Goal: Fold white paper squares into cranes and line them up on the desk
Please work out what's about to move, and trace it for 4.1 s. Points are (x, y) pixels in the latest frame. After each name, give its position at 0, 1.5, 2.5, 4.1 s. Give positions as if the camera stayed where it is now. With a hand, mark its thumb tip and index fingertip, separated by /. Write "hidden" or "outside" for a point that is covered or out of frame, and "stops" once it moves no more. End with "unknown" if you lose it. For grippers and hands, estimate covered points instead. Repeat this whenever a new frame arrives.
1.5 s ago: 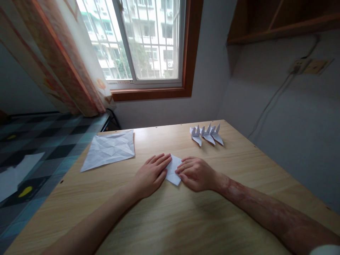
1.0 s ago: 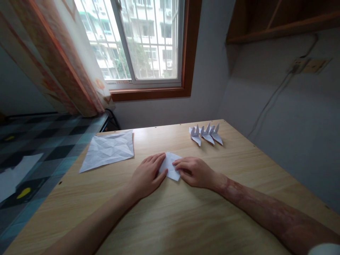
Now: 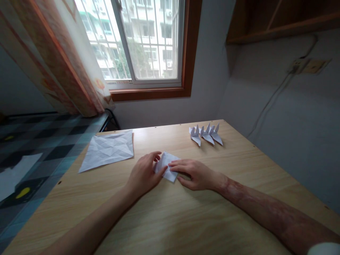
folded white origami paper: (168, 167) (171, 171) (170, 162) (175, 173)
left hand: (165, 166)/(162, 156) (167, 172)/(175, 162) (167, 177)/(174, 172) unknown
right hand: (179, 180)/(168, 172) (178, 175)/(172, 176) (180, 168)/(176, 163) (179, 162)/(179, 161)

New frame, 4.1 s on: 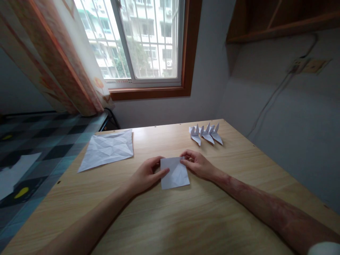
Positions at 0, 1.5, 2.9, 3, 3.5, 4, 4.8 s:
folded white origami paper: (175, 173) (173, 170) (170, 165) (169, 165) (165, 173) (167, 166) (170, 171)
right hand: (179, 161)/(179, 160) (179, 169)/(171, 161) (178, 172)/(171, 169) (178, 173)/(170, 170) (176, 182)/(166, 176) (177, 175)/(170, 171) (177, 176)/(170, 173)

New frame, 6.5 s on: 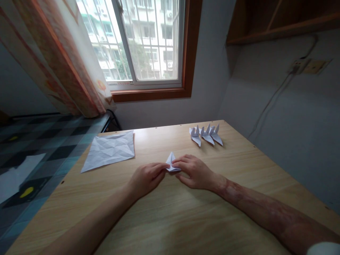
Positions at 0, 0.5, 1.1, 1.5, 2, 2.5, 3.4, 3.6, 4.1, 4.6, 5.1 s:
folded white origami paper: (172, 164) (175, 170) (174, 172) (174, 173) (173, 168) (171, 163) (174, 169) (173, 168) (171, 166) (171, 164) (174, 168)
left hand: (164, 171)/(171, 169) (168, 176)/(169, 175) (168, 177)/(170, 164) (165, 173)/(168, 166) (163, 168)/(163, 164) (163, 163)/(159, 163) (169, 169)/(167, 172) (171, 169)/(167, 168) (172, 170)/(171, 168) (175, 175)/(172, 170) (172, 170)/(172, 171)
right hand: (178, 177)/(172, 170) (181, 163)/(177, 161) (179, 164)/(178, 164) (178, 168)/(177, 165) (180, 167)/(177, 161) (177, 174)/(175, 165) (177, 175)/(176, 164) (177, 172)/(175, 153) (176, 170)/(175, 164) (172, 184)/(175, 174) (178, 172)/(175, 168)

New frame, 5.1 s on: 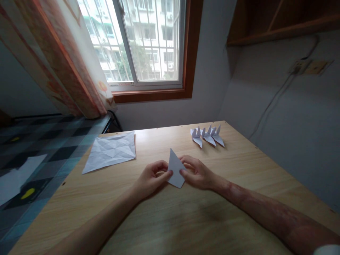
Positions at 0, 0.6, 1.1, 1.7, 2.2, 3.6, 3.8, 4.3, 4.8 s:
folded white origami paper: (175, 170) (174, 170) (175, 176) (177, 181) (178, 188) (175, 183) (175, 177) (175, 170) (173, 165)
left hand: (174, 172)/(173, 172) (173, 169)/(172, 170) (173, 170)/(172, 168) (173, 169)/(169, 170) (176, 172)/(173, 169) (171, 162)/(169, 164) (170, 161)/(169, 162) (173, 166)/(174, 167) (171, 163)/(174, 161)
right hand: (179, 173)/(177, 170) (179, 170)/(178, 165) (177, 175)/(176, 171) (177, 178)/(173, 170) (177, 177)/(176, 165) (175, 181)/(173, 169) (175, 176)/(176, 177) (177, 169)/(177, 170) (179, 166)/(178, 151)

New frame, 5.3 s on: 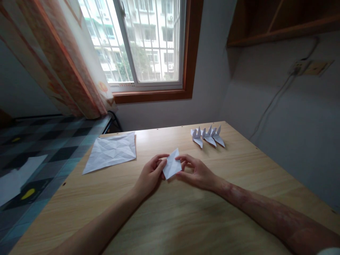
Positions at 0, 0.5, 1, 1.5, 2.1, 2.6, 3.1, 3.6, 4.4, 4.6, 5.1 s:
left hand: (168, 160)/(170, 157) (172, 165)/(172, 157) (175, 169)/(175, 164) (172, 167)/(174, 165) (173, 169)/(173, 165) (173, 166)/(173, 168) (171, 165)/(172, 164) unknown
right hand: (177, 176)/(175, 161) (179, 166)/(178, 163) (180, 164)/(179, 165) (179, 164)/(177, 165) (181, 164)/(178, 162) (179, 169)/(177, 165) (180, 168)/(178, 165) (179, 169)/(176, 167) (180, 167)/(179, 171) (178, 169)/(176, 169) (177, 172)/(176, 166)

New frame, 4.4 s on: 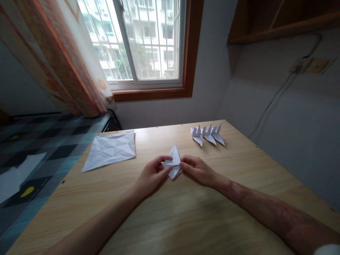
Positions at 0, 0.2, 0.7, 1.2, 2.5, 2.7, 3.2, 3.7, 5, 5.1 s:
left hand: (174, 167)/(173, 161) (174, 167)/(174, 163) (175, 167)/(175, 165) (174, 166)/(174, 165) (176, 171)/(168, 171) (175, 169)/(171, 168) (173, 165)/(172, 166) (171, 162)/(173, 166) (174, 167)/(176, 165) (172, 164)/(176, 165)
right hand: (179, 165)/(178, 169) (178, 167)/(176, 167) (176, 170)/(176, 165) (180, 164)/(176, 159) (181, 163)/(181, 167) (179, 166)/(180, 160) (180, 164)/(179, 155) (179, 164)/(179, 159) stops

